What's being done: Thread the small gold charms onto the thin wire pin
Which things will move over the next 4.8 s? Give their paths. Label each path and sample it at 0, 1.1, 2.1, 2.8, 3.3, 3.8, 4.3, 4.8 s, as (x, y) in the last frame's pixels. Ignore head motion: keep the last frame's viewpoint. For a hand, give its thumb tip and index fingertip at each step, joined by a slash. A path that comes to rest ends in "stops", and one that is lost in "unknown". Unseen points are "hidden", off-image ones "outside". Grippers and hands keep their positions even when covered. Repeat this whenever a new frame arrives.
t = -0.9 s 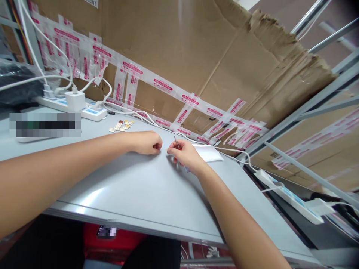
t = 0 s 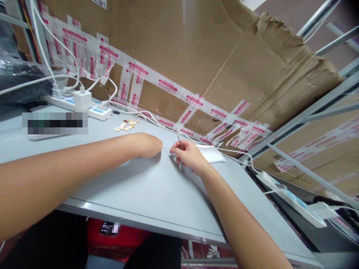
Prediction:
thin wire pin: hidden (166, 136) (167, 138) (176, 134) (175, 132) (171, 133) (177, 134) (178, 135)
left hand: (149, 157)/(151, 157) (170, 140)/(170, 142) (170, 147)/(169, 143) (175, 135)/(172, 136) (164, 134)/(173, 133) (171, 139)/(171, 134) (177, 133)/(176, 137) (177, 136)/(177, 138)
right hand: (172, 151)/(174, 151) (169, 148)/(172, 148) (171, 148)/(173, 149) (172, 142)/(176, 143) stops

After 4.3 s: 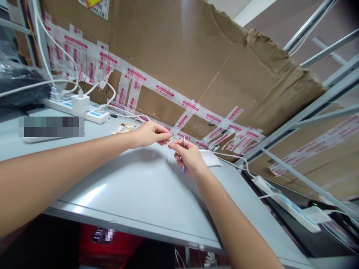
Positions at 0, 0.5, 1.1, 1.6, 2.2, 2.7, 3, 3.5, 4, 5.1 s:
small purple-handled scissors: (183, 159) (183, 159) (185, 158) (184, 158) (185, 157) (185, 157) (186, 156) (188, 152) stops
thin wire pin: (173, 137) (174, 138) (166, 140) (165, 140) (165, 138) (164, 139) (165, 139) (164, 140) (166, 141) hidden
left hand: (173, 137)/(172, 140) (173, 140)/(173, 142) (169, 145)/(177, 143) (170, 145)/(178, 142) (170, 144)/(176, 143) (171, 143)/(176, 146) (171, 143)/(178, 145) (168, 144)/(175, 147) (168, 145)/(175, 148) (172, 144)/(178, 147)
right hand: (169, 145)/(173, 146) (169, 145)/(174, 147) (170, 144)/(175, 145) (170, 144)/(177, 144) (171, 143)/(178, 143) stops

